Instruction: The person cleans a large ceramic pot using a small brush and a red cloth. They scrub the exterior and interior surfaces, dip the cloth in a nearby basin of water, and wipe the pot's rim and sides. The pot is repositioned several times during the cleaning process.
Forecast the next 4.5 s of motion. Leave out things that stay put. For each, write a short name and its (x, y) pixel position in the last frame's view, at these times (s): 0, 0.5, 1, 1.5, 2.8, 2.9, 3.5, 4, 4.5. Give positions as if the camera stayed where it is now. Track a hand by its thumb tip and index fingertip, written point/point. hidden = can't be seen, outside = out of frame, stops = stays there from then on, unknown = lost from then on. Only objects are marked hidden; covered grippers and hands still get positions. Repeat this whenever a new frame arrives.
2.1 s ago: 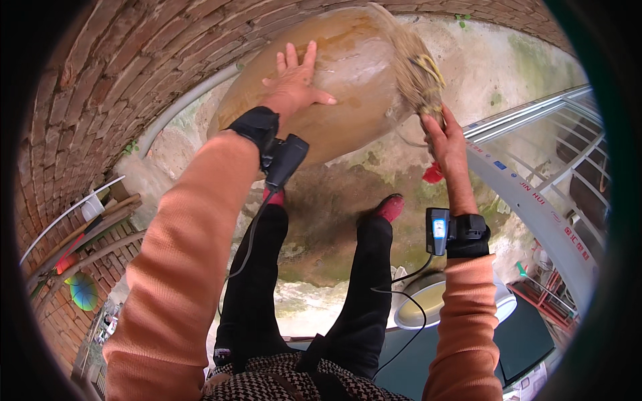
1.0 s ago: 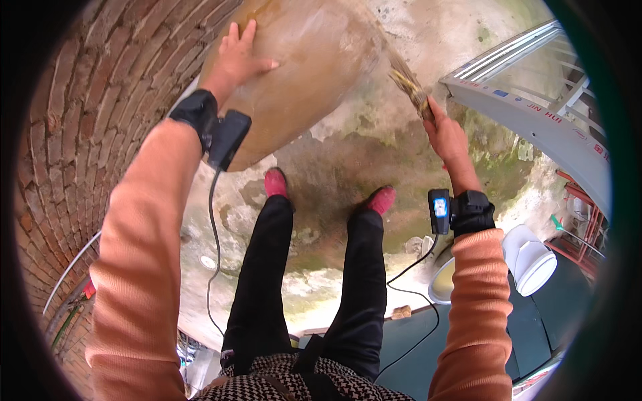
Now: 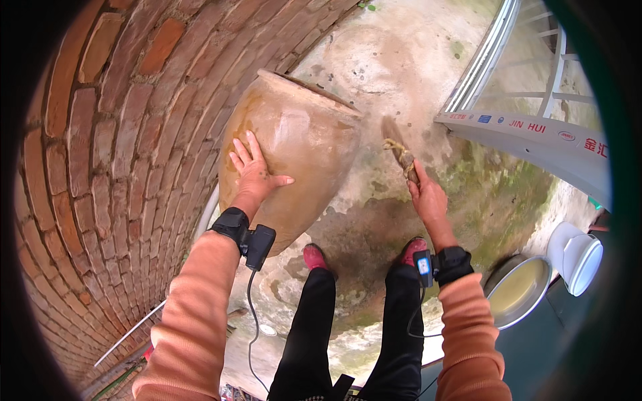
straw hand brush with red tassel: (400, 152) (343, 172) (362, 169) (279, 88) (370, 163) (386, 147) (367, 181) (316, 198) (361, 171)
right hand: (411, 184)/(416, 159) (365, 210)/(369, 182) (369, 204)/(377, 181) (315, 130)/(311, 95) (373, 177)/(381, 163) (382, 160)/(388, 151) (360, 202)/(370, 190) (306, 245)/(321, 218) (351, 199)/(371, 179)

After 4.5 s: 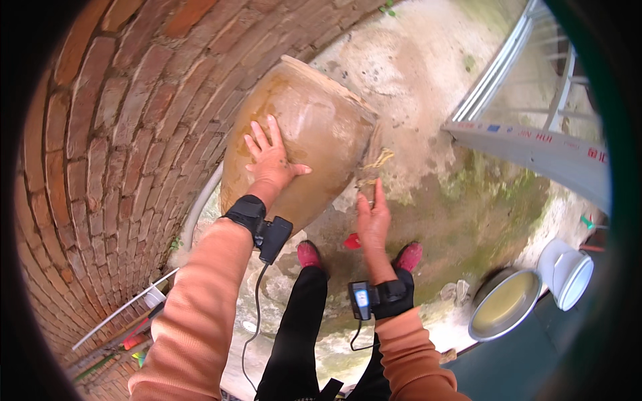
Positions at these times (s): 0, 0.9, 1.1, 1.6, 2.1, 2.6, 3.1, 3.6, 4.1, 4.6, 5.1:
large brown ceramic pot: (295, 145) (309, 177) (326, 184) (332, 189) (324, 194) (323, 201) (334, 202) (336, 208) (338, 219) (339, 220) (339, 228)
straw hand brush with red tassel: (371, 167) (399, 133) (422, 148) (424, 137) (342, 119) (344, 142) (381, 128) (352, 137) (337, 153) (335, 159) (337, 176)
left hand: (306, 173)/(271, 115) (322, 211)/(295, 161) (346, 221)/(304, 170) (365, 225)/(338, 175) (353, 232)/(328, 181) (357, 235)/(351, 180) (360, 235)/(361, 184) (361, 231)/(371, 202) (366, 261)/(376, 239) (367, 266)/(369, 223) (356, 264)/(374, 243)
right hand: (359, 194)/(380, 176) (399, 172)/(413, 143) (418, 180)/(434, 157) (435, 189)/(447, 158) (392, 136)/(358, 119) (391, 151)/(369, 127) (405, 150)/(394, 125) (384, 153)/(374, 133) (367, 167)/(359, 151) (365, 170)/(360, 154) (364, 178)/(358, 163)

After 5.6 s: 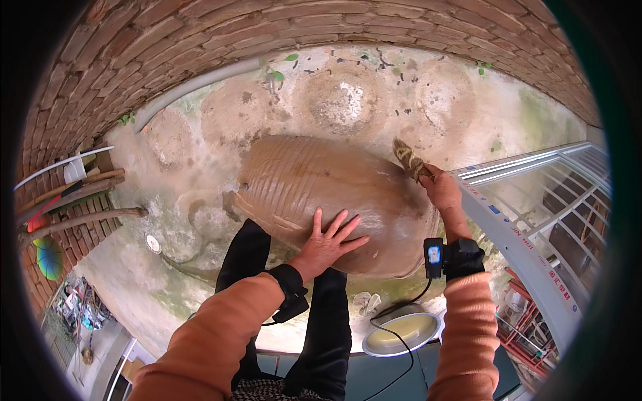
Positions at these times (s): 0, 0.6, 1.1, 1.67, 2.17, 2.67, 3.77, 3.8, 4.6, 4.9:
large brown ceramic pot: (333, 203) (328, 202) (330, 206) (336, 216) (340, 215) (348, 207) hidden hidden hidden (348, 209)
straw hand brush with red tassel: (410, 161) (387, 161) (399, 176) (427, 254) (419, 247) (402, 240) (438, 230) (436, 237) (435, 230) (432, 235)
right hand: (419, 176)/(424, 163) (389, 158)/(385, 157) (409, 183)/(405, 187) (416, 295)/(436, 281) (407, 284)/(425, 267) (405, 285)/(420, 262) (428, 270)/(443, 251) (429, 272)/(445, 253) (432, 257)/(444, 244) (431, 263)/(439, 250)

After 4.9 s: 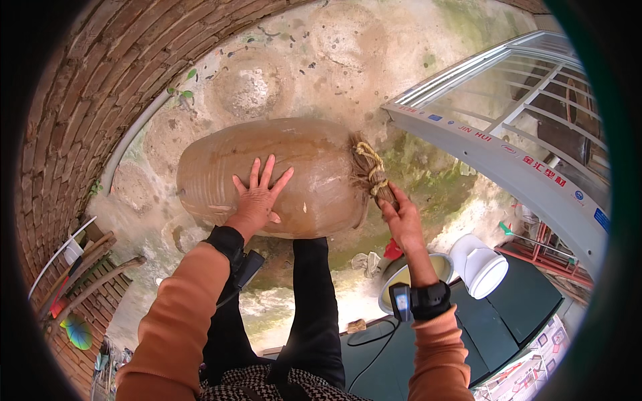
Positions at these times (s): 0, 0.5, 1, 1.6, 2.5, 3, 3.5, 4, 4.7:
large brown ceramic pot: (274, 178) (277, 177) (276, 176) (278, 177) (262, 184) (227, 194) (211, 179) (194, 174) (191, 176)
straw hand brush with red tassel: (371, 170) (375, 138) (376, 117) (374, 168) (367, 166) (317, 169) (239, 140) (206, 133) (246, 140)
left hand: (272, 222)/(291, 172) (271, 223)/(288, 171) (271, 226)/(287, 173) (266, 226)/(282, 172) (246, 221)/(263, 165) (298, 193)/(287, 146) (203, 151)/(188, 113) (156, 161)/(132, 128) (168, 175)/(143, 138)
right hand: (380, 200)/(388, 184) (380, 159)/(389, 146) (380, 136)/(384, 127) (378, 176)/(374, 181) (364, 181)/(353, 182) (312, 179)/(296, 182) (213, 155)/(210, 159) (194, 176)/(198, 174) (258, 148)/(262, 144)

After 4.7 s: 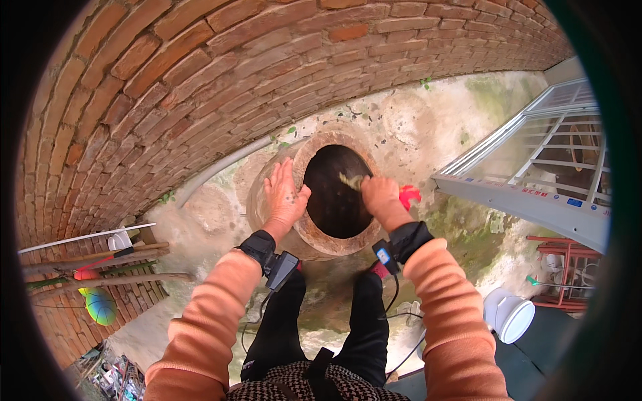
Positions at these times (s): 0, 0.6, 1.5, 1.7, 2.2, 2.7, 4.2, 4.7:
large brown ceramic pot: (321, 195) (323, 189) (297, 196) (286, 203) (257, 227) (250, 240) (239, 233) (241, 230)
straw hand brush with red tassel: (356, 182) (423, 157) (398, 175) (363, 182) (329, 209) (316, 224) (255, 165) (295, 166)
left hand: (303, 191)/(287, 160) (299, 187)/(282, 159) (253, 192)/(239, 166) (240, 201)/(228, 175) (212, 232)/(197, 211) (198, 241)/(191, 217) (297, 264)/(308, 251) (309, 264)/(316, 253)
right hand: (365, 188)/(365, 187) (432, 170)/(432, 170) (401, 191)/(407, 187) (374, 204)/(378, 194) (345, 230)/(347, 215) (330, 241)/(332, 230) (275, 177)/(279, 174) (315, 173)/(319, 170)

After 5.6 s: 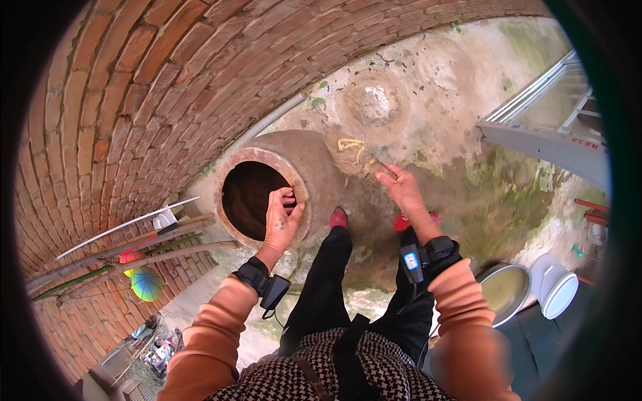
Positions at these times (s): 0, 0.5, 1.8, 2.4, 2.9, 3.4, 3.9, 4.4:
large brown ceramic pot: (278, 186) (278, 186) (275, 190) (276, 186) (272, 190) (266, 194) (265, 195) (261, 199)
straw hand brush with red tassel: (359, 160) (337, 184) (330, 166) (378, 195) (323, 166) (327, 129) (340, 145) (271, 126)
left hand: (300, 206)/(290, 190) (265, 193)/(254, 180) (228, 213)/(215, 207) (246, 229)/(242, 233) (233, 237)/(236, 239) (227, 246)/(229, 245) stops
right hand: (374, 174)/(379, 165) (376, 211)/(371, 198) (355, 201)/(357, 187) (394, 221)/(393, 212) (345, 198)/(347, 177) (345, 154)/(346, 138) (352, 158)/(352, 148) (296, 136)/(290, 125)

